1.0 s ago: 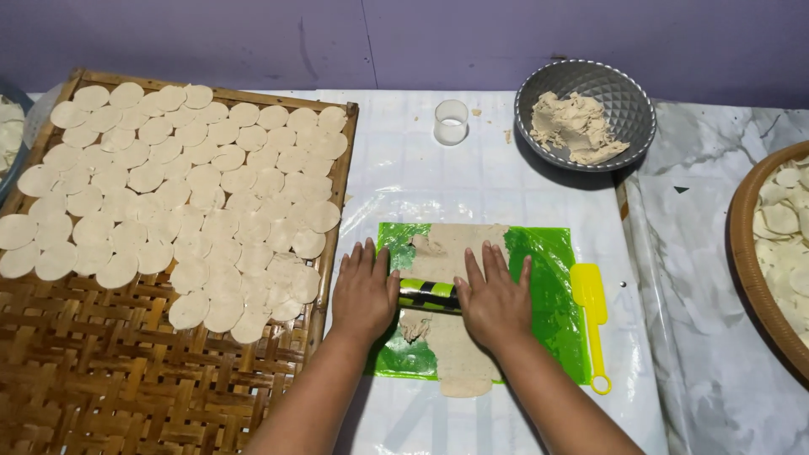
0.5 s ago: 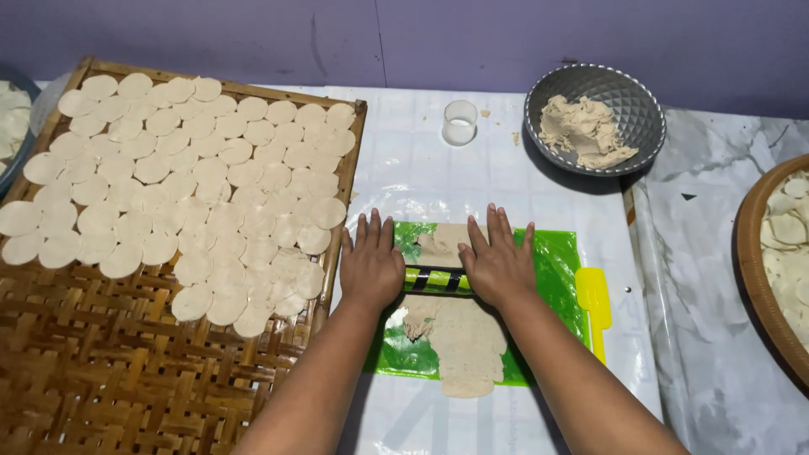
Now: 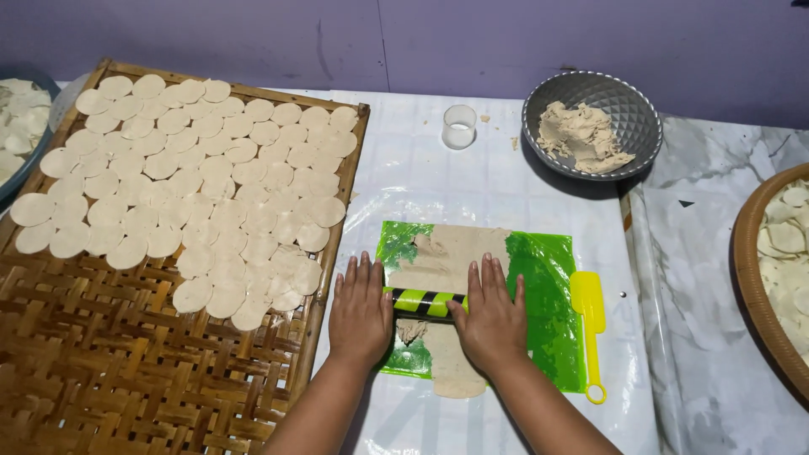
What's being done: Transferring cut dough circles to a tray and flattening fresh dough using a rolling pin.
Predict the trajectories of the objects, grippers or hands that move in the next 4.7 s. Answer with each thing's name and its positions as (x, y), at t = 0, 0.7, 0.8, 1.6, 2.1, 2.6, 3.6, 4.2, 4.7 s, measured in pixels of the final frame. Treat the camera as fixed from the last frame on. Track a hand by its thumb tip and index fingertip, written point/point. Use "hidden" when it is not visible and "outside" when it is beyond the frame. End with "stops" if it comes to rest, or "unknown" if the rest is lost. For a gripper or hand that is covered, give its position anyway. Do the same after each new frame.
green and black striped rolling pin: (430, 303) (434, 267) (435, 277) (480, 270) (435, 310) (427, 311) (428, 323) (426, 305) (428, 286)
left hand: (388, 293)/(375, 260) (397, 227)/(383, 197) (396, 243)/(383, 211) (416, 324)/(416, 312) (367, 280)/(357, 248) (387, 273)/(381, 245) (385, 296)/(377, 264) (389, 269)/(379, 241) (388, 238)/(378, 208)
right hand: (452, 302)/(476, 264) (455, 223)/(470, 195) (454, 239)/(465, 210) (501, 318)/(529, 292) (473, 346)/(489, 308) (455, 304)/(474, 278) (453, 318)/(475, 281) (450, 284)/(460, 254) (451, 243)/(465, 214)

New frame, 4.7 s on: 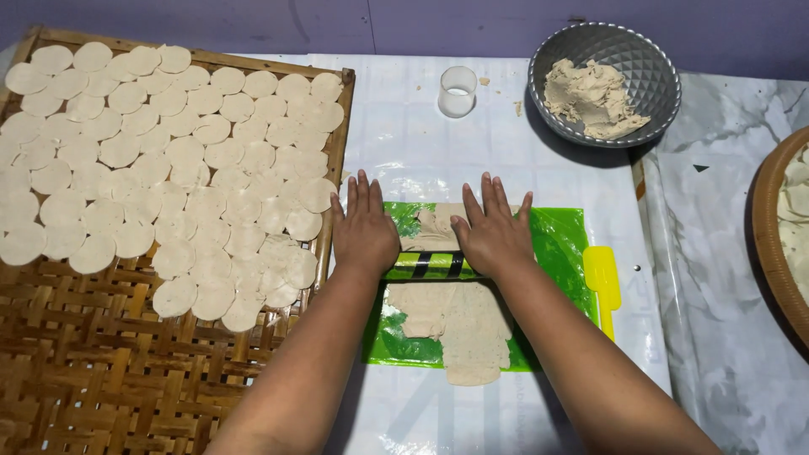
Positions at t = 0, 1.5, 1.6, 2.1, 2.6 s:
green and black striped rolling pin: (431, 265) (432, 269) (432, 260) (432, 283) (454, 331)
left hand: (385, 215)/(371, 181) (394, 213)/(376, 183) (394, 201)/(375, 171) (386, 253)/(376, 210) (394, 330)/(382, 289)
right hand: (455, 218)/(468, 184) (451, 224)/(465, 188) (450, 211)/(465, 177) (455, 251)/(460, 217) (457, 340)/(474, 291)

